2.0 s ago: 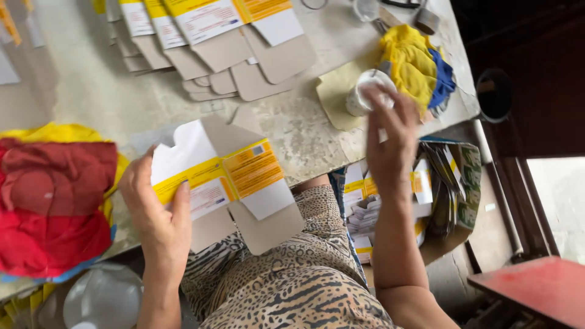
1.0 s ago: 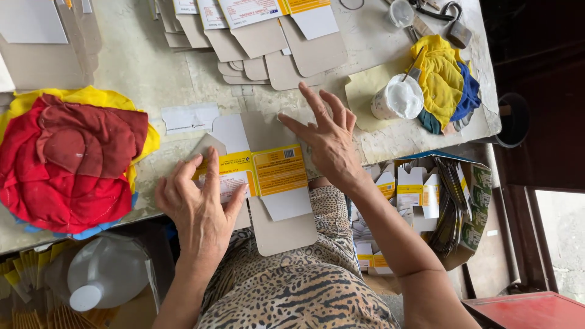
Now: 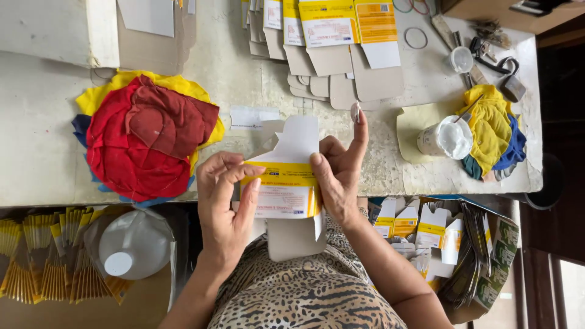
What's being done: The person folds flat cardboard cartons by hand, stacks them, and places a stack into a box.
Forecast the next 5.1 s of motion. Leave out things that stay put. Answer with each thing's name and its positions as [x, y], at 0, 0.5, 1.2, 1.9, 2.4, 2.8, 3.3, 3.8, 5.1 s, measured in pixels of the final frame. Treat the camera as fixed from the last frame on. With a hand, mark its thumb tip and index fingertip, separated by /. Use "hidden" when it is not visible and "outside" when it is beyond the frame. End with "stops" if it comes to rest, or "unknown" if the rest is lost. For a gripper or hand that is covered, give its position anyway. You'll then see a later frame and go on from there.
yellow and white folding carton: [283, 187] [296, 201] [278, 220] [243, 236] [216, 254] [214, 239] [231, 39] outside [175, 31]
yellow and white folding carton: [352, 35] [352, 35] [352, 35] [352, 35] [352, 35] [352, 35] [352, 35] [352, 35] [332, 161]
white rectangular weight block: [57, 32] [57, 32] [57, 32] [57, 32] [57, 32] [57, 32] [57, 32] outside outside
left hand: [257, 181]/[255, 170] [244, 192]/[249, 189] [241, 188]/[231, 165] [182, 201]/[172, 179] [142, 207]/[100, 169] [138, 189]/[71, 147] outside outside [274, 145]/[282, 125]
right hand: [305, 155]/[350, 112] [336, 162]/[366, 129] [250, 167]/[239, 122] [272, 150]/[280, 104] [267, 185]/[266, 122] [273, 184]/[283, 108] outside outside [349, 192]/[395, 135]

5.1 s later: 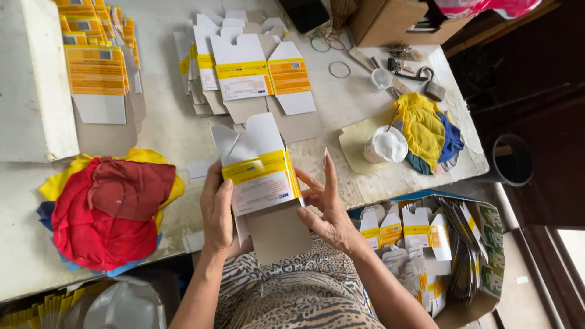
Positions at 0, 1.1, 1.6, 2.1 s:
yellow and white folding carton: [262, 183] [297, 209] [289, 207] [277, 203]
left hand: [227, 180]/[234, 161] [232, 230]/[207, 199] [251, 231]/[234, 204] [271, 234]/[241, 199]
right hand: [301, 209]/[333, 152] [295, 209]/[307, 156] [409, 154]/[390, 146] [317, 176]/[298, 165]

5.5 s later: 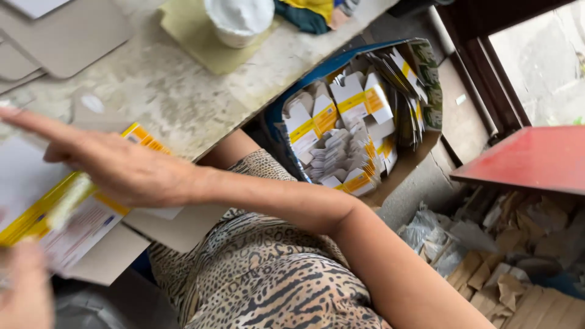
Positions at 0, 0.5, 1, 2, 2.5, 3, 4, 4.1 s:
yellow and white folding carton: [91, 192] [108, 183] [113, 172] [109, 184] [111, 178] [91, 170] [86, 164] [91, 160]
left hand: [68, 223]/[23, 208] [74, 229]/[36, 211] [83, 218]/[32, 201] [68, 214]/[40, 196] [66, 213]/[34, 190] [40, 206]/[51, 210] [30, 206]/[42, 204] [37, 202]/[36, 207]
right hand: [78, 168]/[32, 114] [378, 154]/[423, 151] [371, 199]/[389, 211] [397, 199]/[372, 201] [379, 197]/[386, 208] [369, 226]/[371, 197] [313, 192]/[306, 187] [314, 193]/[309, 189]

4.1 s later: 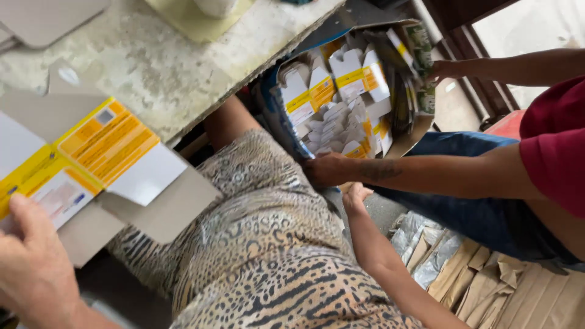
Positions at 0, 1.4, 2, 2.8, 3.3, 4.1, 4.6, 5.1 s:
yellow and white folding carton: [80, 166] [78, 160] [79, 161] [87, 160] [69, 167] [96, 172] [49, 176] [64, 167]
blue and green cardboard box of cartons: [347, 105] [386, 79] [373, 78] [367, 78] [365, 71] [384, 59] [395, 78] [368, 89]
left hand: [30, 215]/[30, 220] [28, 208]/[38, 208] [37, 209]/[45, 213] [41, 210]/[45, 211] [36, 225]/[36, 234] [39, 216]/[4, 192] outside/[1, 229] [1, 221]/[14, 214]
right hand: [316, 176]/[311, 173] [348, 135]/[350, 138] [343, 140]/[344, 143] [349, 140]/[330, 136] [332, 124]/[341, 107] [367, 90]/[380, 45] [367, 120]/[383, 76] [352, 138]/[359, 102]

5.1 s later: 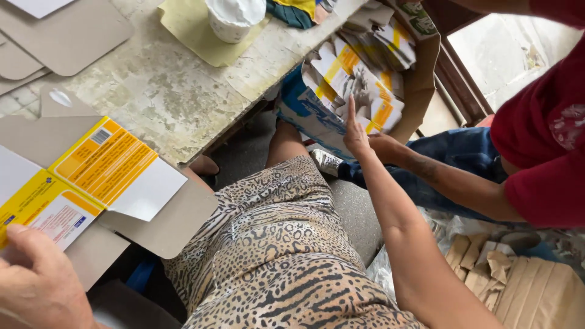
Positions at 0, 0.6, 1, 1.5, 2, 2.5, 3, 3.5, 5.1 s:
yellow and white folding carton: [78, 190] [73, 197] [82, 190] [86, 241] [88, 253] [69, 257] [19, 312] [85, 267] outside
blue and green cardboard box of cartons: [361, 82] [363, 83] [372, 97] stops
left hand: [25, 247]/[36, 241] [24, 259]/[38, 253] [16, 249]/outside [50, 256]/outside [60, 265]/outside [48, 272]/outside outside [16, 306]/[24, 297] outside
right hand: [351, 132]/[353, 96] [346, 135]/[354, 102] [242, 142]/[249, 113] [119, 204]/[65, 162] [80, 218]/[9, 238] [77, 211]/[25, 237] [63, 234]/outside [104, 168]/[105, 108] outside

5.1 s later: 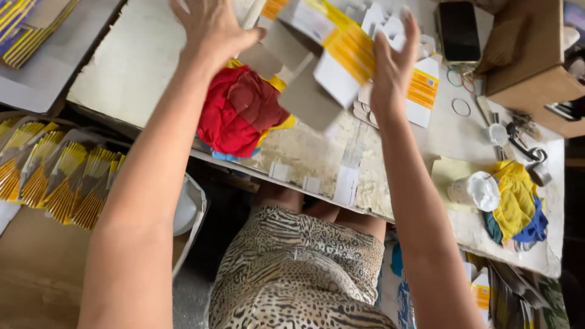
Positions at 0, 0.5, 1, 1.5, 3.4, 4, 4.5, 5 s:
yellow and white folding carton: [320, 55] [279, 44] hidden hidden [243, 14] stops
white rectangular weight block: [239, 14] [243, 11] hidden hidden outside stops
left hand: [261, 34]/outside [257, 48]/outside unknown
right hand: [381, 37]/[409, 13] [305, 18]/outside [455, 238]/[488, 245] [421, 216]/[433, 209] [283, 10]/outside outside outside outside

